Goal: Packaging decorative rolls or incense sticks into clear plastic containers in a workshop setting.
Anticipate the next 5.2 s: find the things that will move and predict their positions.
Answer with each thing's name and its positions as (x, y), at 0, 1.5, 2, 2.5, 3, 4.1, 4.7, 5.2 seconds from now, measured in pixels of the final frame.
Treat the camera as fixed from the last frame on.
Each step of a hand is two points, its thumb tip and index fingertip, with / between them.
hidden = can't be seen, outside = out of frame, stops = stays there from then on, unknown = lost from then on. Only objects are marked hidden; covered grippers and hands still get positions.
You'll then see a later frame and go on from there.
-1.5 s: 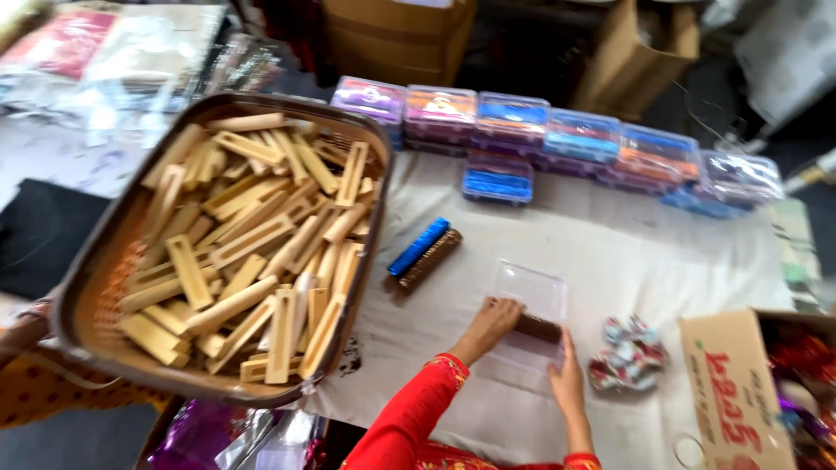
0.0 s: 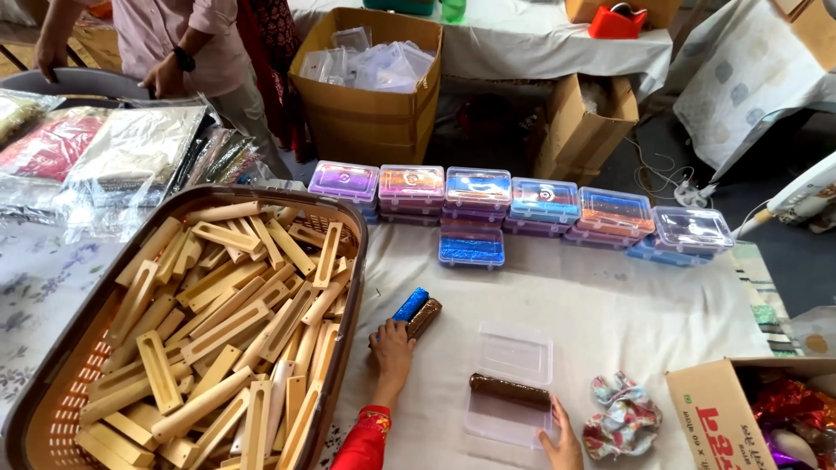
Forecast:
brown foil-wrapped roll: (418, 322) (433, 352) (427, 351) (510, 386) (521, 405) (511, 386) stops
left hand: (413, 339)/(402, 322) (434, 367)/(413, 338) (427, 368)/(407, 342) (501, 390)/(496, 360) (512, 412)/(515, 396) (503, 405)/(509, 386) (479, 386)/(470, 364) (472, 392)/(466, 368)
right hand: (535, 428)/(555, 392) (536, 421)/(556, 386) (537, 422)/(557, 386) (562, 406)/(558, 387) (569, 408)/(562, 391) (539, 405)/(551, 388) stops

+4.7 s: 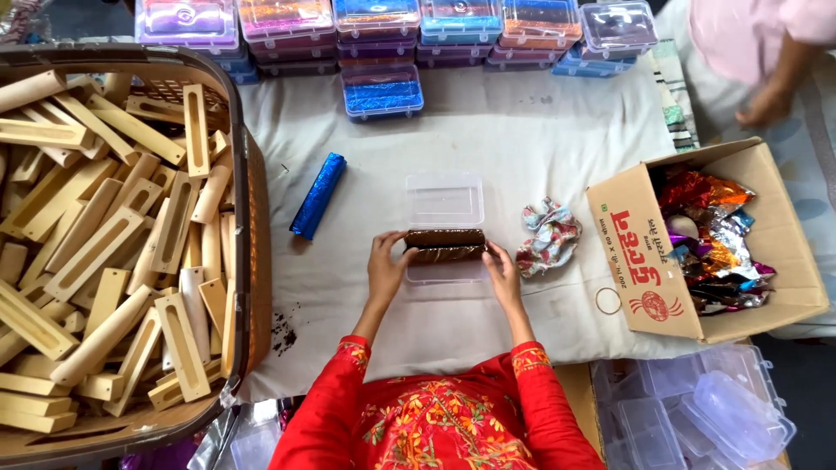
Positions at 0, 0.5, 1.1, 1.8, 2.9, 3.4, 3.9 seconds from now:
blue foil-wrapped roll: (317, 196) (317, 196) (317, 196) (334, 198) (434, 263) (440, 269) (451, 268)
left hand: (418, 254)/(406, 235) (412, 260)/(403, 238) (392, 247)/(384, 236) (338, 220)/(306, 192) (420, 265)/(425, 260) (425, 273)/(431, 268) (401, 251)/(402, 240)
right hand: (484, 255)/(490, 242) (481, 260)/(487, 240) (486, 263)/(495, 242) (488, 268)/(492, 247) (452, 278)/(441, 263) (451, 282)/(441, 257) (462, 278)/(453, 257)

